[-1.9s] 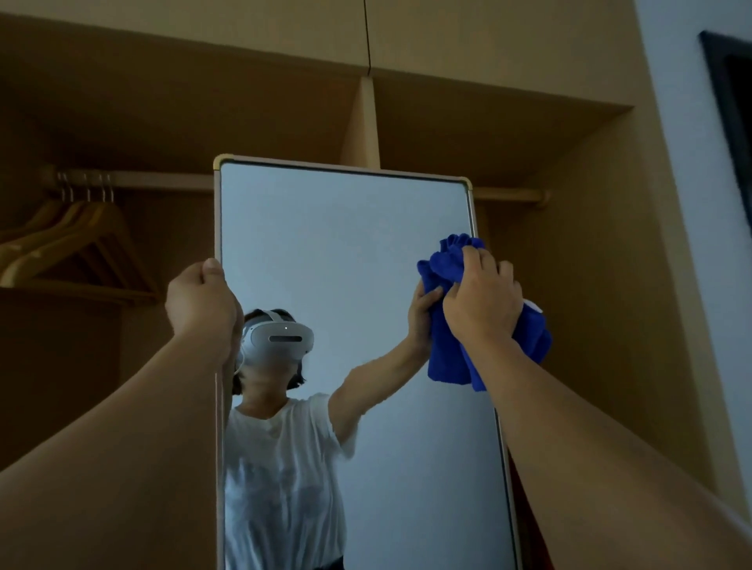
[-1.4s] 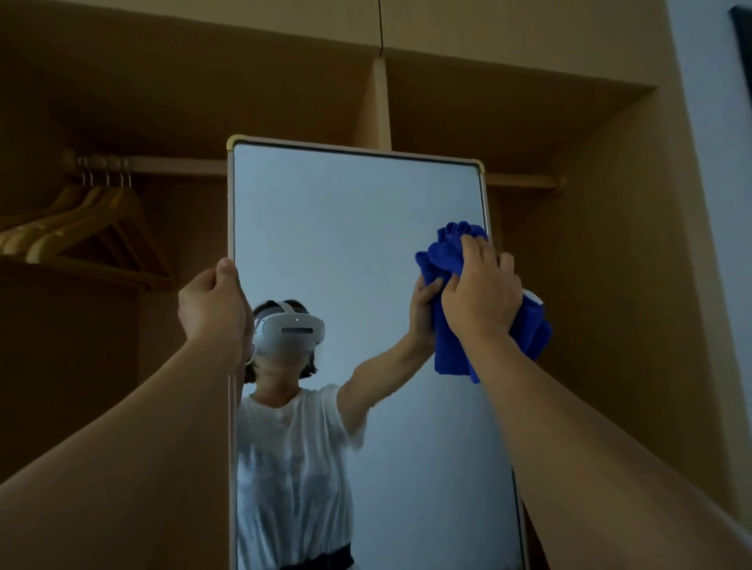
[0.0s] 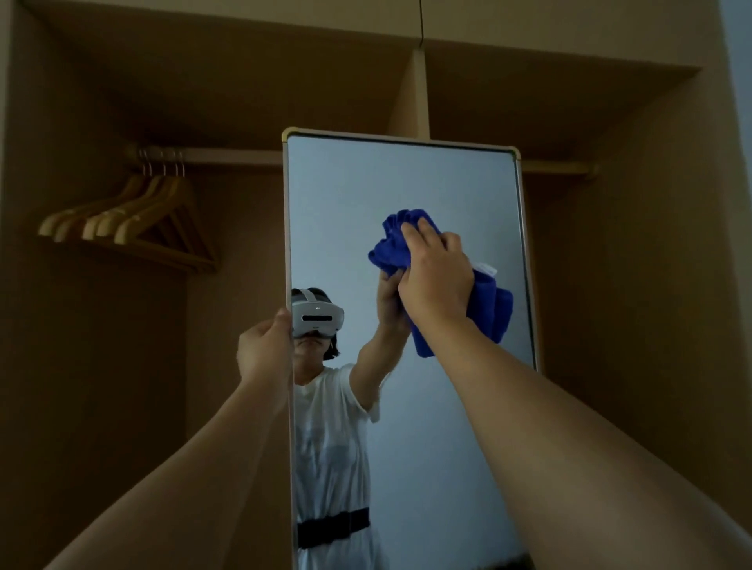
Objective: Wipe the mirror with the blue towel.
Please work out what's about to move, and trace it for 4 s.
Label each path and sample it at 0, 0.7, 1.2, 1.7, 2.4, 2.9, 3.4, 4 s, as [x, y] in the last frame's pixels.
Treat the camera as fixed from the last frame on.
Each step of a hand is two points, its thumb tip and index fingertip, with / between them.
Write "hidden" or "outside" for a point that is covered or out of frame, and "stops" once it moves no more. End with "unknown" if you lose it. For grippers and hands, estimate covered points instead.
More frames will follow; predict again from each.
blue towel: [444, 280] [402, 289] [377, 324] [358, 319] [371, 303] [381, 380] [440, 316] [468, 323]
left hand: [280, 308]/[293, 335] [285, 309]/[293, 326] [284, 311]/[299, 323] [272, 317]/[296, 327] [259, 301]/[302, 321] [264, 300]/[295, 321] [282, 312]/[293, 337] [280, 322]/[296, 352]
right hand: [409, 264]/[409, 219] [366, 281]/[357, 235] [337, 334]/[327, 293] [312, 333]/[302, 290] [325, 308]/[311, 274] [346, 398]/[316, 370] [412, 310]/[405, 277] [439, 313]/[432, 282]

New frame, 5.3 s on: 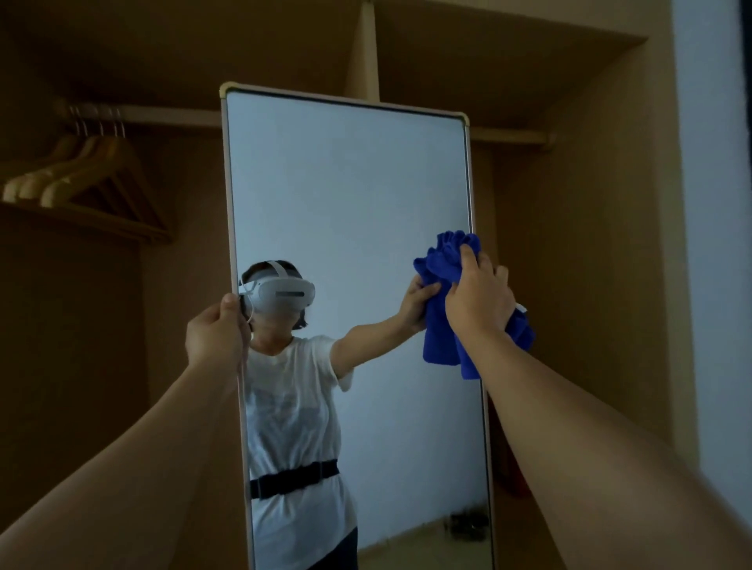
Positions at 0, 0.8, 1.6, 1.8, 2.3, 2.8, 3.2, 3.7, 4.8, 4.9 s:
blue towel: [477, 306] [451, 326] [407, 332] [388, 361] [367, 357] [334, 423] [313, 356] [322, 448] [324, 446] [332, 414]
left hand: [392, 280]/[393, 295] [229, 316]/[250, 344] [228, 361]/[250, 385] [228, 368]/[249, 393] [232, 374]/[253, 391] [235, 372]/[251, 402] [232, 391]/[254, 417] [216, 380]/[245, 404] [224, 377]/[245, 404] [225, 378]/[250, 411]
right hand: [456, 278]/[470, 239] [431, 303]/[440, 261] [387, 323]/[387, 282] [373, 362]/[366, 322] [351, 369]/[335, 330] [315, 441]/[289, 401] [291, 366]/[268, 328] [287, 471]/[261, 435] [301, 451]/[268, 436] [321, 418]/[285, 398]

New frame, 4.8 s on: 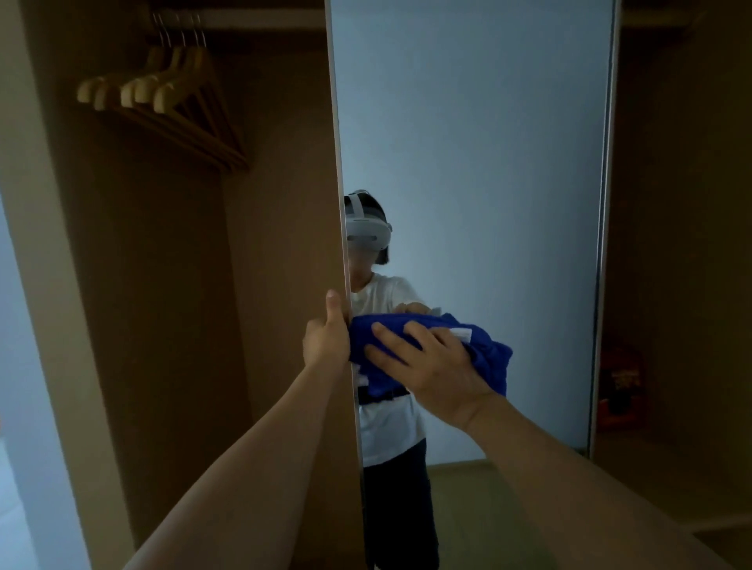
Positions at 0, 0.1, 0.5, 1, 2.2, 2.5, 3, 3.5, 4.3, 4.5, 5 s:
blue towel: [431, 356] [439, 327] [468, 329] [513, 303] [551, 326] [575, 304] [569, 352] [533, 323] [452, 344] [447, 364] [441, 439]
left hand: [327, 289]/[342, 319] [328, 290]/[350, 324] [339, 334]/[349, 367] [341, 335]/[358, 369] [337, 337]/[344, 366] [338, 337]/[345, 368] [334, 338]/[333, 363] [332, 348]/[336, 375] [330, 369]/[344, 384] [332, 368]/[352, 382] [334, 370]/[358, 387]
right hand: [409, 359]/[375, 345] [427, 330]/[391, 309] [453, 338]/[431, 301] [495, 315]/[483, 283] [543, 335]/[543, 296] [568, 305]/[572, 267] [556, 355]/[575, 322] [523, 329]/[521, 295] [443, 357]/[420, 321] [436, 369]/[402, 340] [422, 459]/[383, 441]

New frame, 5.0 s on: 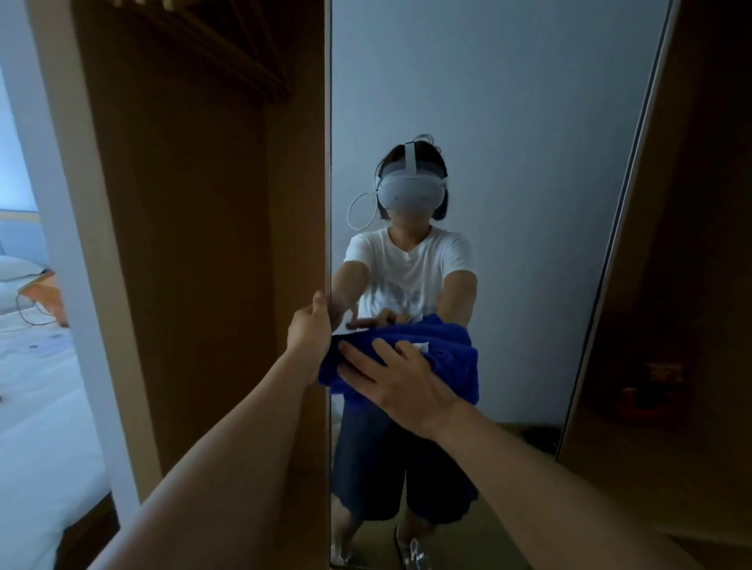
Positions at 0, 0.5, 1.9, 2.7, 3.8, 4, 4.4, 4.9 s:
blue towel: [402, 370] [388, 391] [429, 386] [477, 397] [544, 449] [549, 418] [524, 472] [439, 476]
left hand: [315, 289]/[338, 311] [319, 289]/[338, 307] [317, 321]/[329, 345] [313, 348]/[319, 362] [314, 351]/[325, 367] [315, 360]/[324, 373] [319, 393]/[330, 405] [321, 393]/[337, 415]
right hand: [377, 383]/[345, 360] [364, 402]/[340, 375] [418, 386]/[389, 361] [468, 399]/[441, 374] [523, 455]/[557, 418] [536, 415]/[565, 387] [504, 475]/[538, 447] [423, 483]/[410, 452]

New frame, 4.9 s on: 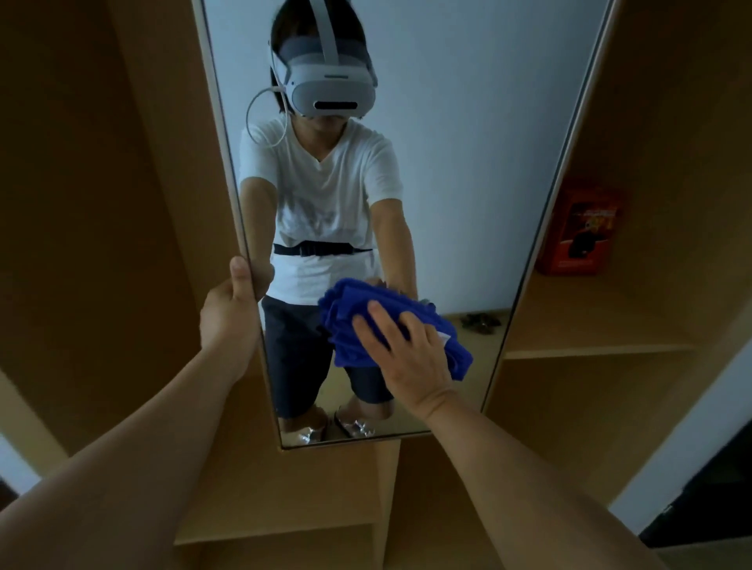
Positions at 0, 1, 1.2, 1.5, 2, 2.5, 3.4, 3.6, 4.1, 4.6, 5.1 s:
blue towel: [396, 334] [329, 389] [327, 382] [322, 385] [329, 446] [350, 455] [357, 454] [381, 451] [450, 442] [522, 443] [517, 392]
left hand: [233, 255]/[262, 285] [236, 254]/[262, 286] [234, 255]/[260, 290] [235, 255]/[259, 291] [237, 251]/[259, 290] [237, 249]/[256, 285] [234, 246]/[256, 276] [232, 247]/[252, 273] [230, 249]/[250, 279] [230, 251]/[248, 284] [231, 254]/[250, 288]
right hand: [377, 347]/[360, 313] [303, 396]/[275, 385] [299, 392]/[272, 379] [294, 390]/[271, 377] [308, 464]/[282, 450] [341, 478]/[313, 457] [342, 476]/[317, 459] [367, 469]/[341, 452] [447, 469]/[412, 447] [496, 451]/[468, 435] [523, 420]/[482, 390]

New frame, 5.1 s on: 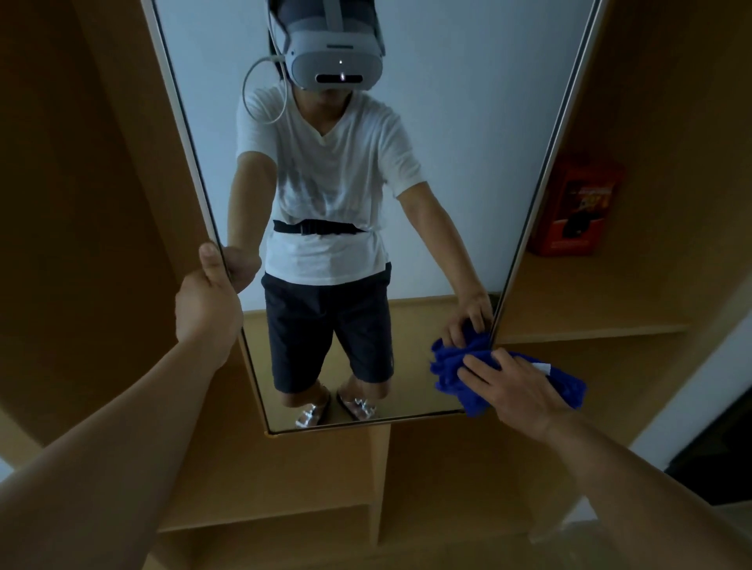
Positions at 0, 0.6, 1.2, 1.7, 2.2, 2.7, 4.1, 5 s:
blue towel: [508, 378] [380, 404] [366, 380] [326, 428] [414, 425] [406, 403] [231, 9] hidden
left hand: [201, 243]/[226, 279] [204, 238]/[228, 273] [207, 238]/[234, 274] [206, 234]/[227, 265] [204, 238]/[230, 271] [203, 243]/[229, 282] outside unknown
right hand: [513, 406]/[471, 377] [363, 417]/[333, 404] [343, 380]/[322, 370] [305, 445]/[283, 431] [408, 448]/[376, 429] [392, 421]/[361, 405] outside unknown

